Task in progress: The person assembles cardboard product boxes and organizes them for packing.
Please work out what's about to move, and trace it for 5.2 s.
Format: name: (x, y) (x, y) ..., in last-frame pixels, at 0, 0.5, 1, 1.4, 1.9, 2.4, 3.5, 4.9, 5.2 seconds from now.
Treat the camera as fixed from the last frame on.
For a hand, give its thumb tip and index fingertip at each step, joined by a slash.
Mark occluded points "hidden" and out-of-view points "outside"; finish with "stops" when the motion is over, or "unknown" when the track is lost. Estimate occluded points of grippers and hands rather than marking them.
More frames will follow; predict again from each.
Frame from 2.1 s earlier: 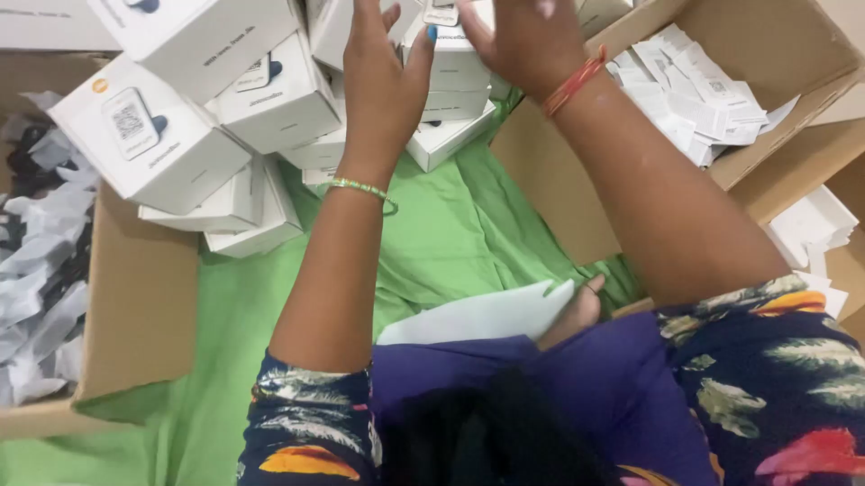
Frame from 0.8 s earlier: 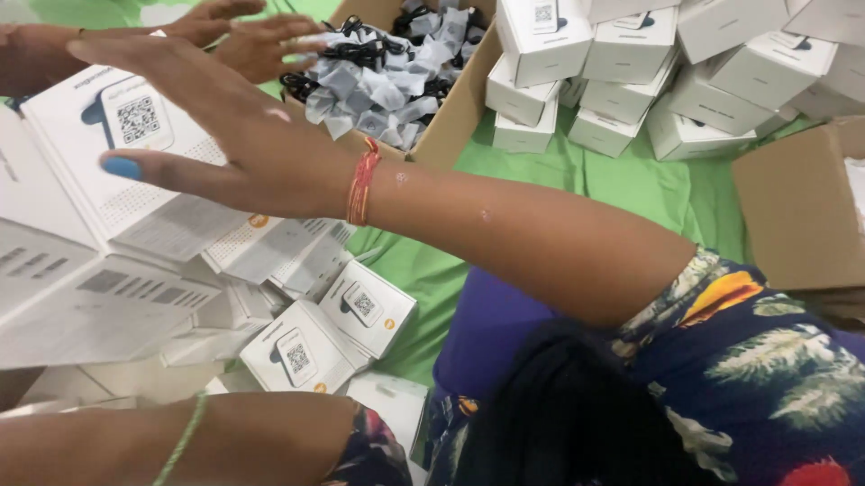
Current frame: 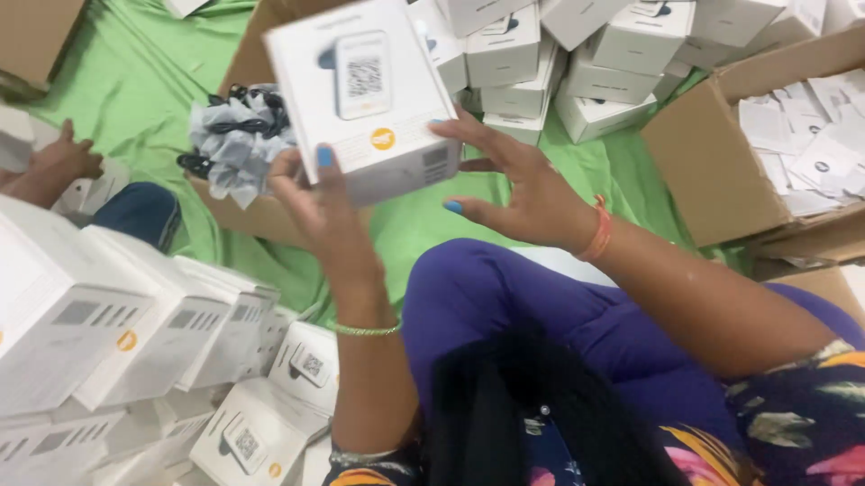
white JioVoiceBox product box: (362, 101) (580, 147) (583, 157) (576, 174) (595, 178) (585, 180) (590, 200) (640, 205) (640, 205)
white cardboard insert tray with holes: hidden hidden hidden hidden hidden hidden (587, 203) (601, 184) (576, 154)
left hand: (323, 159)/(308, 151) (523, 156)/(523, 141) (529, 155)/(523, 144) (548, 189)/(539, 159) (595, 228)/(598, 169) (594, 229)/(607, 178) (508, 131)/(472, 122) (583, 171)/(574, 139) (544, 148)/(551, 122)
right hand: (451, 209)/(437, 127) (665, 134)/(643, 127) (648, 158)/(638, 162) (604, 197)/(610, 193) (604, 195)/(618, 196) (644, 166)/(624, 190) (583, 248)/(568, 246) (605, 219)/(622, 149) (601, 222)/(607, 203)

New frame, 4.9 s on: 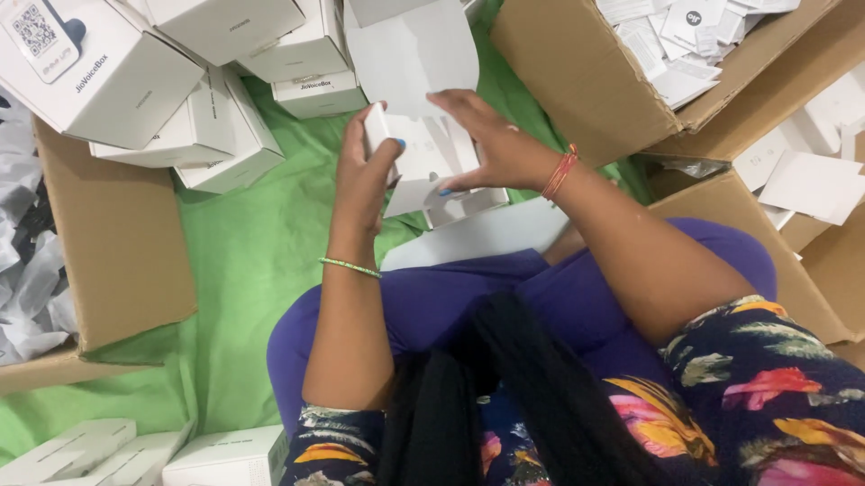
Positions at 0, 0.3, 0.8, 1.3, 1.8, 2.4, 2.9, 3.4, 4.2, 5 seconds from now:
white JioVoiceBox product box: (453, 175) (453, 175) (453, 175) (453, 175) (453, 175) (453, 175) (453, 175) (453, 175) (453, 175) (429, 175)
white cardboard insert tray with holes: (422, 155) (371, 134) (386, 136) (385, 146) (624, 139) (717, 159) (676, 146) (660, 174) (771, 188) (771, 188)
small folded white cardboard insert: hidden (448, 158) (457, 153) (510, 93) outside hidden hidden hidden hidden hidden
bunch of white paper leaflets: hidden hidden (455, 196) (455, 196) (455, 196) (455, 196) (455, 196) (455, 196) (455, 196) (408, 184)
left hand: (398, 142)/(377, 99) (334, 135)/(331, 93) (336, 148)/(349, 87) (328, 160)/(354, 103) (621, 123)/(653, 90) (753, 144)/(764, 105) (698, 151)/(647, 116) (683, 159)/(687, 125) (373, 191)/(355, 167) (426, 188)/(397, 160)
right hand: (447, 189)/(431, 98) (454, 179)/(454, 152) (477, 175)/(462, 175) (551, 106)/(536, 90) outside (810, 206)/outside (773, 114)/(784, 104) (703, 136)/(704, 112) (434, 162)/(420, 142) (418, 230)/(405, 166)

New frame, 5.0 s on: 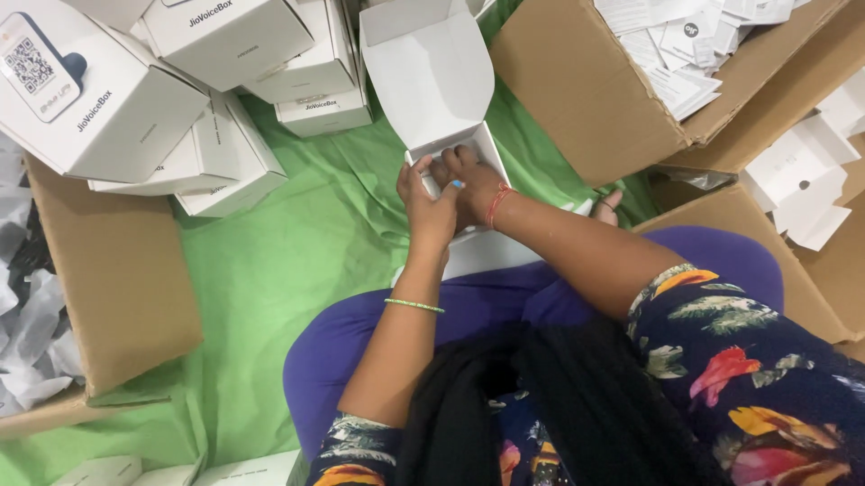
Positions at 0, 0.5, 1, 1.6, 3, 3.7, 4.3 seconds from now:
white JioVoiceBox product box: (456, 173) (458, 172) (445, 173) (445, 173) (433, 164) (449, 190) (435, 159)
bunch of white paper leaflets: (439, 182) (467, 178) (501, 173) (558, 74) (680, 14) stops
left hand: (459, 186)/(428, 158) (450, 181)/(426, 155) (483, 175)/(465, 143) (555, 114)/(536, 65) (435, 192)/(407, 160) (412, 266)/(417, 207) (433, 206)/(404, 172)
right hand: (447, 230)/(433, 163) (458, 213)/(440, 173) (500, 188)/(511, 136) (591, 81)/(637, 15) (510, 144)/(517, 71) (552, 211)/(486, 162) (506, 204)/(489, 146)

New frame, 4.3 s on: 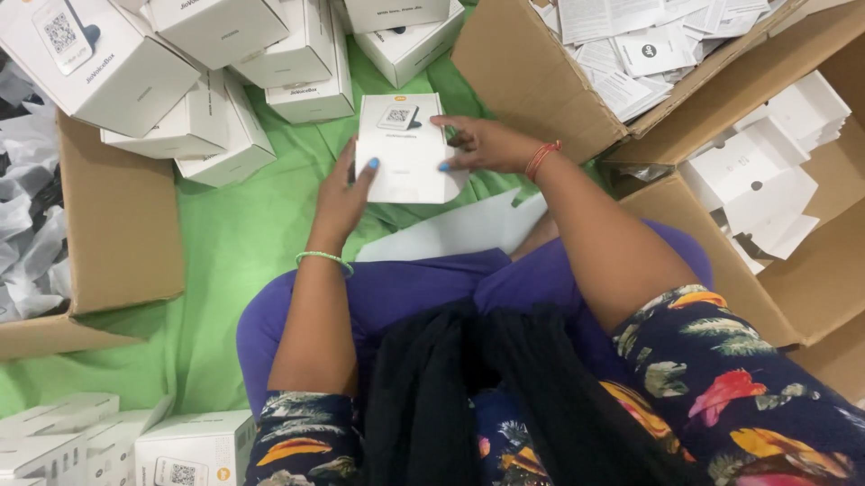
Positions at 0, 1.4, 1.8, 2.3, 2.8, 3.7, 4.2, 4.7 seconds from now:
white JioVoiceBox product box: (404, 149) (399, 160) (400, 162) (403, 158) (404, 165) (409, 173) outside outside
left hand: (377, 166)/(354, 137) (350, 132)/(349, 158) (355, 136)/(363, 147) (355, 137)/(365, 138) (358, 158)/(358, 137) (394, 178)/(380, 159) (263, 83)/outside outside
right hand: (444, 168)/(432, 115) (459, 168)/(436, 130) (454, 168)/(439, 122) (450, 158)/(444, 133) (453, 172)/(424, 106) (453, 201)/(410, 138) (368, 77)/(325, 16) unknown

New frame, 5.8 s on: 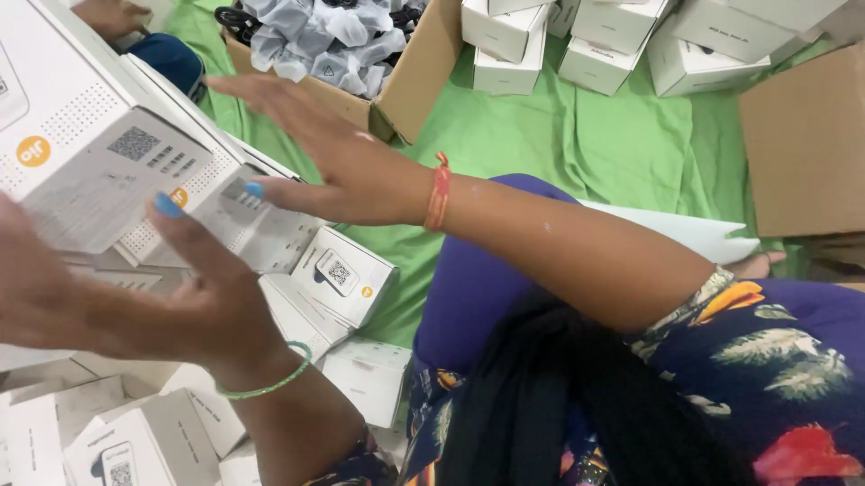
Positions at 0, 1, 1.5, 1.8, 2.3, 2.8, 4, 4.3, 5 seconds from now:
white JioVoiceBox product box: (78, 124) (102, 155) (518, 32) (679, 43) (672, 113) (681, 143) (693, 151) (707, 145) (700, 155)
left hand: (185, 224)/(97, 213) (227, 229)/(118, 231) (520, 102)/(444, 45) (629, 76)/(608, 44) (623, 84)/(621, 77) (651, 164)/(639, 118) (656, 215)/(685, 132) (679, 235)/(706, 155) (652, 66)/(643, 68)
right hand: (270, 195)/(228, 91) (211, 136)/(195, 119) (594, 82)/(595, 45) (747, 102)/(757, 70) (747, 134)/(711, 135) (710, 175)/(699, 179) (763, 150)/(727, 170) (729, 178)/(713, 178) (697, 236)/(664, 224)

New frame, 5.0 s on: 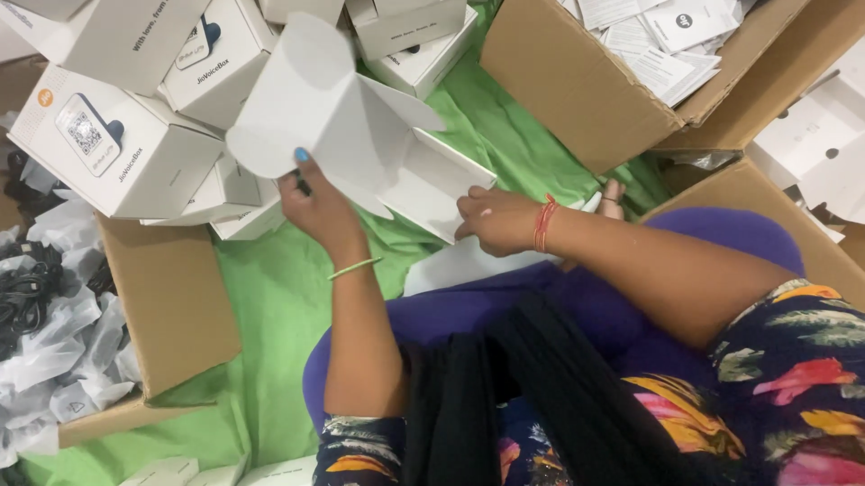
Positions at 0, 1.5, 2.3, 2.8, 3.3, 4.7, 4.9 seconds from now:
white JioVoiceBox product box: (422, 182) (443, 169) (453, 187) (432, 148) (435, 146) (443, 153) (441, 154)
left hand: (307, 155)/(310, 150) (435, 212)/(395, 147) (418, 225)/(402, 165) (389, 164)/(385, 141) (396, 166)/(384, 142) (402, 172)/(395, 161) (401, 175)/(395, 162)
right hand: (488, 232)/(460, 237) (475, 152)/(465, 101) (528, 194)/(491, 147) (477, 157)/(454, 121) (472, 150)/(464, 112) (487, 162)/(476, 120) (491, 164)/(470, 121)

